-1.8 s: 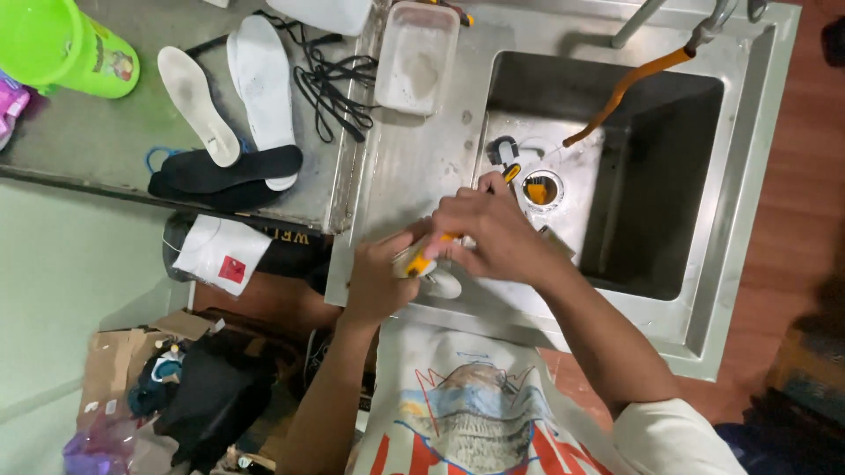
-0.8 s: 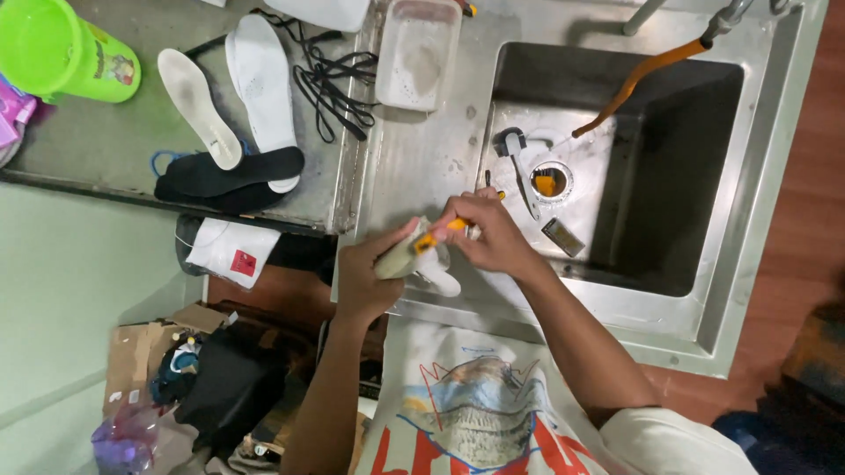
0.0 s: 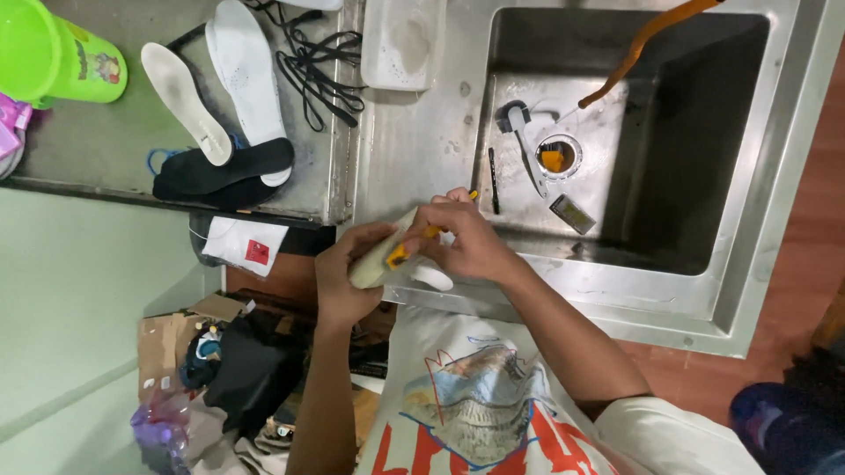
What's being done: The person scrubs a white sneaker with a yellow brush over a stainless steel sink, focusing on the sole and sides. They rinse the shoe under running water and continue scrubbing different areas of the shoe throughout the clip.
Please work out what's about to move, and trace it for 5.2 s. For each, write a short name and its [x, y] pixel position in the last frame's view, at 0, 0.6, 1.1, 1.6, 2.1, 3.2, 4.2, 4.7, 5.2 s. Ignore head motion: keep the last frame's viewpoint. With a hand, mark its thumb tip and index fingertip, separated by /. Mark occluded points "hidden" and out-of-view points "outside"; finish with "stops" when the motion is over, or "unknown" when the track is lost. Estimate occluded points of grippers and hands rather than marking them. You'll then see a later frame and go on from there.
left hand: [379, 274]/[389, 224] [357, 283]/[331, 266] [363, 275]/[333, 267] [362, 270]/[333, 267] [353, 272]/[320, 277] [351, 289]/[315, 286] [374, 249]/[343, 257] [380, 249]/[362, 219] [447, 171]/[416, 133]
right hand: [401, 250]/[412, 245] [381, 254]/[391, 249] [370, 272]/[379, 268] [369, 274]/[377, 269] [384, 253]/[392, 253] [362, 268]/[371, 273] [378, 257]/[382, 250] [483, 228]/[486, 219] [546, 281]/[548, 263]

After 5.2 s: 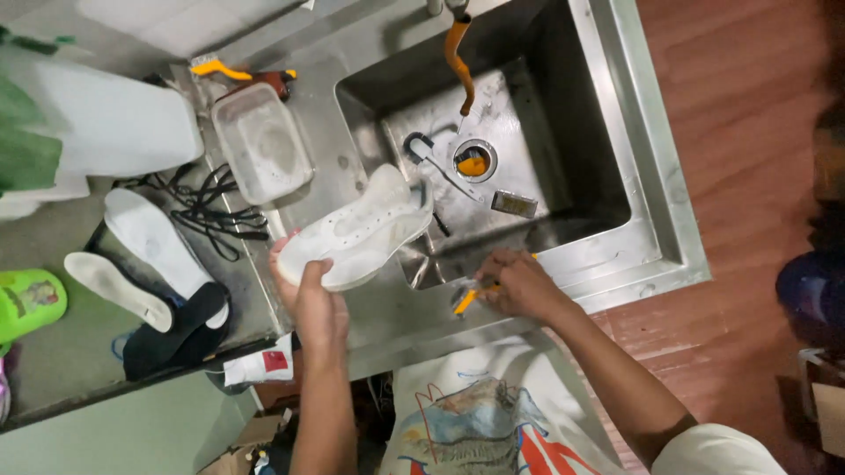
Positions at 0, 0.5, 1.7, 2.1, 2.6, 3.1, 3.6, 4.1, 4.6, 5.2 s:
left hand: [328, 262]/[286, 243] [419, 195]/[389, 196] [433, 225]/[416, 235] [431, 225]/[421, 235] [431, 223]/[426, 234] [428, 226]/[424, 235] [427, 226]/[421, 235] [404, 229]/[407, 237] [313, 282]/[342, 266] [362, 288]/[317, 254]
right hand: [486, 297]/[481, 280] [467, 97]/[459, 89] [482, 227]/[483, 227] [477, 223]/[478, 224] [475, 217]/[475, 219] [481, 210]/[482, 211] [497, 181]/[498, 180] [548, 143]/[528, 158] [527, 182]/[534, 195] [439, 227]/[440, 190]

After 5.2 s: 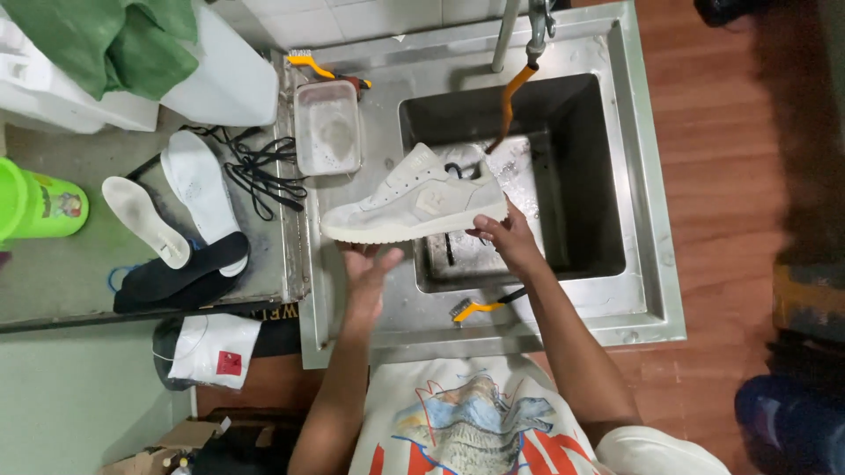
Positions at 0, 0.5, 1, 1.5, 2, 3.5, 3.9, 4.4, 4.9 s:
left hand: [407, 242]/[363, 217] [355, 225]/[346, 210] [343, 233]/[325, 207] [344, 284]/[292, 257] [292, 308]/[243, 297] [298, 287]/[256, 266] [330, 302]/[251, 261] [322, 293]/[267, 239] [335, 297]/[280, 236]
right hand: [475, 219]/[479, 194] [480, 254]/[483, 230] [499, 311]/[491, 299] [512, 260]/[507, 237] [488, 200]/[487, 183] [465, 182]/[456, 155] [353, 150]/[348, 139] [366, 280]/[335, 244] [365, 324]/[335, 300]

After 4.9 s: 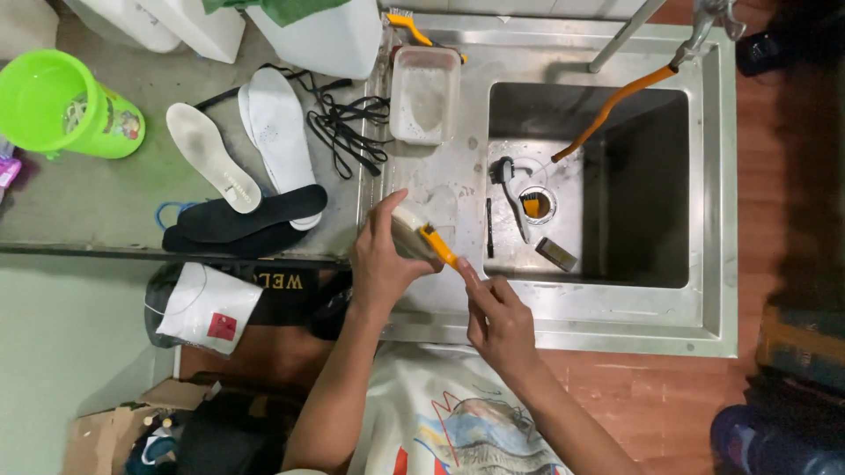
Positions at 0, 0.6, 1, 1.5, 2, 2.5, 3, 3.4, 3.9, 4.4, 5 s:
left hand: [445, 263]/[402, 189] [443, 265]/[402, 199] [452, 273]/[407, 208] [460, 275]/[419, 212] [406, 291]/[393, 259] [410, 334]/[415, 312] [408, 323]/[413, 319] [405, 317]/[408, 308] [397, 330]/[393, 318] [395, 324]/[394, 318] [466, 316]/[458, 294]
right hand: [477, 294]/[459, 264] [478, 293]/[449, 265] [506, 291]/[465, 266] [528, 286]/[485, 262] [493, 306]/[483, 292] [430, 357]/[449, 356] [460, 307]/[466, 313] [431, 333]/[435, 340] [432, 321]/[436, 331] [439, 306]/[445, 314] [480, 327]/[488, 327]

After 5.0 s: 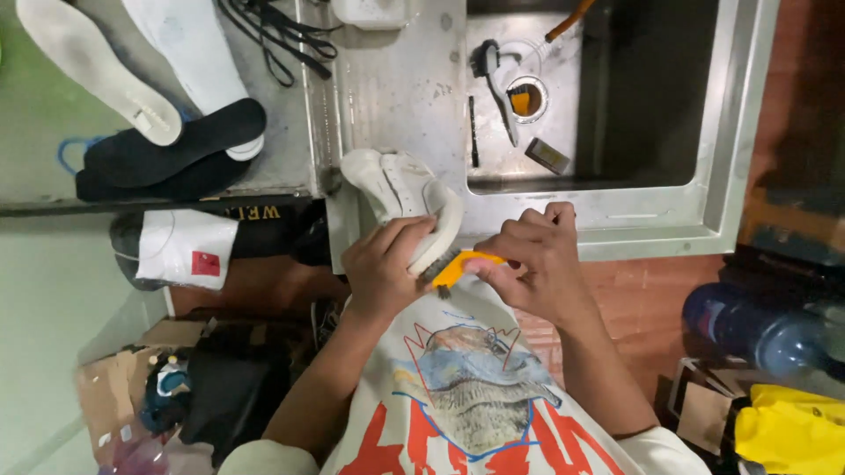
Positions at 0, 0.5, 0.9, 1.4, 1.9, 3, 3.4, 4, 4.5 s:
left hand: [449, 247]/[437, 224] [466, 235]/[485, 208] [474, 224]/[481, 205] [472, 226]/[482, 210] [465, 236]/[461, 223] [397, 261]/[377, 247] [341, 231]/[260, 226] [311, 205]/[270, 210] [326, 204]/[279, 202]
right hand: [465, 262]/[476, 259] [515, 244]/[525, 238] [524, 227]/[534, 226] [522, 222]/[529, 224] [494, 219]/[499, 225] [418, 243]/[422, 249] [429, 204]/[429, 209] [432, 194]/[428, 195] [433, 185]/[430, 190]

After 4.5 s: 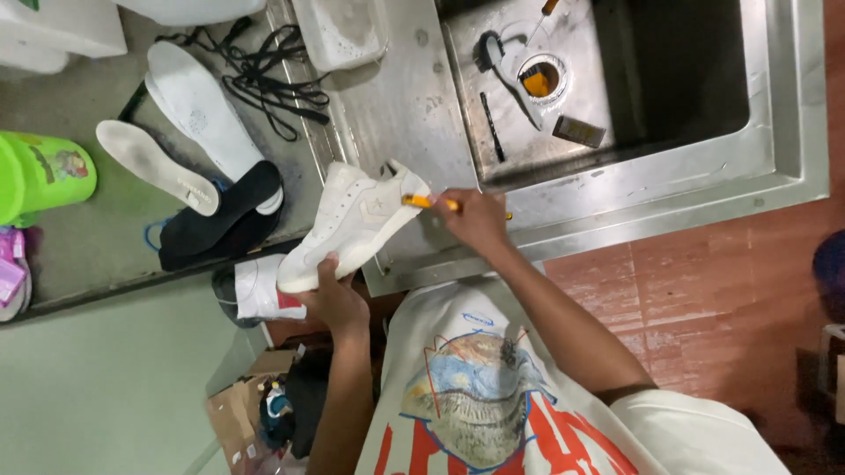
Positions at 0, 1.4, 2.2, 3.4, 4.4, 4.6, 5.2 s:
left hand: [329, 245]/[294, 249] [350, 254]/[288, 259] [340, 247]/[279, 258] [328, 258]/[292, 255] [328, 262]/[296, 249] [337, 265]/[302, 257] [351, 259]/[285, 261]
right hand: [438, 201]/[437, 205] [430, 226]/[429, 231] [401, 247]/[406, 264] [442, 215]/[442, 224] [435, 225]/[434, 231] [415, 247]/[412, 257] [396, 254]/[401, 264]

